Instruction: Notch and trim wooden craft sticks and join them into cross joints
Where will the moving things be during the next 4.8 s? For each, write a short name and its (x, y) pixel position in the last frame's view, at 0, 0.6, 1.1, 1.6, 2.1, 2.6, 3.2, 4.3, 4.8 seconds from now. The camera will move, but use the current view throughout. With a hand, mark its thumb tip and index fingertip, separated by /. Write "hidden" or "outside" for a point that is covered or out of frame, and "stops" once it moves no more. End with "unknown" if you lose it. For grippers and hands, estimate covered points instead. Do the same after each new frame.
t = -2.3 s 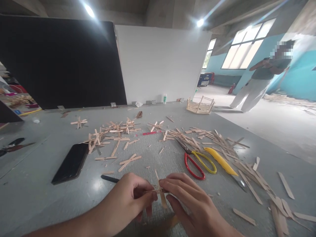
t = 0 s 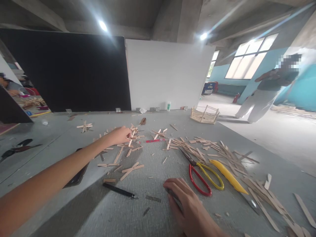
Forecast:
narrow wooden craft stick: (133, 169) (133, 169) (133, 169) (133, 169) (133, 169) (133, 169) (133, 158) stops
right hand: (172, 193)/(163, 191) (172, 194)/(163, 191) (172, 194)/(163, 192) (172, 193)/(162, 191) (171, 195)/(162, 193) (171, 195)/(162, 192) (174, 198)/(163, 191) stops

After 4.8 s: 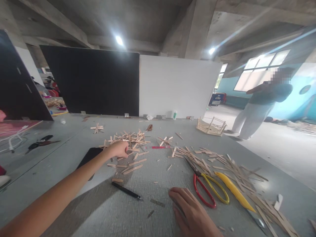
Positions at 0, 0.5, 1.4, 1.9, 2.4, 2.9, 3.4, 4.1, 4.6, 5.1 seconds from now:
flat wooden craft stick: hidden hidden (133, 149) (140, 138) (145, 139) (147, 147) (148, 149) (150, 149) stops
left hand: (129, 155)/(129, 151) (127, 151)/(127, 147) (134, 161)/(134, 157) (145, 144)/(145, 146) (145, 135)/(145, 146) (149, 143)/(147, 156) (150, 145)/(148, 159) (151, 147)/(148, 161) stops
right hand: (178, 207)/(167, 196) (178, 206)/(168, 197) (178, 207)/(167, 196) (179, 207)/(167, 196) (181, 207)/(168, 197) (179, 208)/(167, 199) (170, 228)/(162, 217) (167, 226)/(164, 233) (169, 220)/(169, 227) (165, 234)/outside

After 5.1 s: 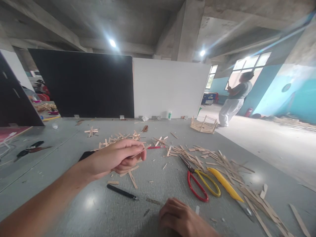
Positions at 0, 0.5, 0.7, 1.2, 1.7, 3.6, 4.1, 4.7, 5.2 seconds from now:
flat wooden craft stick: (143, 149) (145, 156) (151, 167) (149, 225) (149, 225) hidden hidden (161, 211) (160, 214)
black pen: (122, 192) (122, 192) (122, 192) (119, 191) (137, 175) (181, 187) (187, 195) (196, 206) (196, 206)
slim yellow craft knife: hidden hidden hidden (174, 176) (174, 188) (171, 183) stops
left hand: (145, 147)/(141, 161) (146, 153)/(139, 168) (150, 165)/(142, 181) (148, 211)/(151, 208) (133, 179)/(134, 181) unknown
right hand: (160, 230)/(161, 234) (160, 230)/(162, 232) (158, 234)/(159, 236) (184, 191)/(171, 178) (177, 191)/(171, 194) (172, 187)/(189, 165) unknown

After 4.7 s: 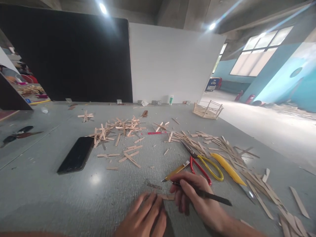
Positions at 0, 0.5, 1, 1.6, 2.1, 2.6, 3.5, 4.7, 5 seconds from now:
flat wooden craft stick: (163, 197) (163, 200) (171, 203) (173, 211) (169, 205) (167, 206) (162, 198) stops
black pen: (201, 193) (201, 193) (213, 212) (209, 217) (214, 214) (211, 197) (201, 197) (198, 196) (198, 198)
right hand: (177, 179)/(170, 184) (169, 183)/(177, 194) (183, 180)/(179, 187) (176, 186)/(175, 198) (182, 177)/(179, 177) (176, 180)/(179, 192) (169, 193)/(178, 200) (166, 194)/(174, 197) (165, 190)/(174, 198)

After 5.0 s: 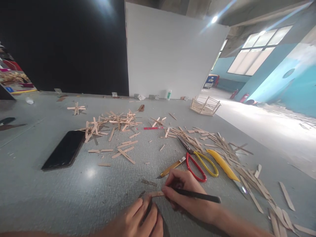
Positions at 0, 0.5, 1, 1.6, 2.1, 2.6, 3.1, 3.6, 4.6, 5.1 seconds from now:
flat wooden craft stick: (157, 194) (157, 194) (157, 194) (158, 194) (158, 195) (158, 194) (161, 197) (160, 197) (160, 198) (160, 200)
black pen: (194, 195) (190, 191) (189, 189) (188, 189) (188, 187) (188, 188) (194, 170) (193, 174) (187, 191) (189, 191)
left hand: (152, 224)/(159, 218) (154, 222)/(160, 217) (155, 226)/(160, 219) (155, 225)/(161, 220) (154, 223)/(161, 218) (152, 227)/(160, 220) outside/(160, 225) outside/(159, 227) (161, 233)/(162, 218) (162, 234)/(163, 217)
right hand: (160, 187)/(169, 194) (159, 186)/(173, 198) (159, 185)/(172, 196) (158, 185)/(171, 197) (159, 184)/(172, 195) (160, 185)/(173, 196) (170, 164)/(179, 178) (167, 169)/(177, 180) (161, 192)/(174, 199) (161, 193)/(175, 201)

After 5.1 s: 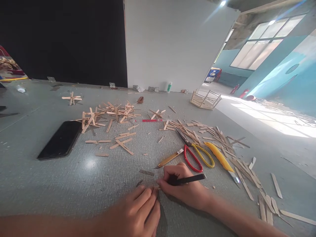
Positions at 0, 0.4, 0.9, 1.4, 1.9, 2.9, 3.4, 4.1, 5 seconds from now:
left hand: (158, 218)/(159, 203) (156, 217)/(158, 203) (159, 219)/(158, 203) (158, 217)/(158, 201) (158, 218)/(158, 202) (155, 217)/(157, 203) (153, 214)/(156, 204) (156, 214)/(157, 203) (153, 213)/(157, 201)
right hand: (158, 182)/(171, 190) (159, 179)/(171, 187) (159, 181)/(171, 189) (159, 181)/(171, 188) (161, 180)/(173, 189) (164, 179)/(176, 186) (165, 178)/(176, 185) (159, 182)/(172, 190) (161, 176)/(173, 185)

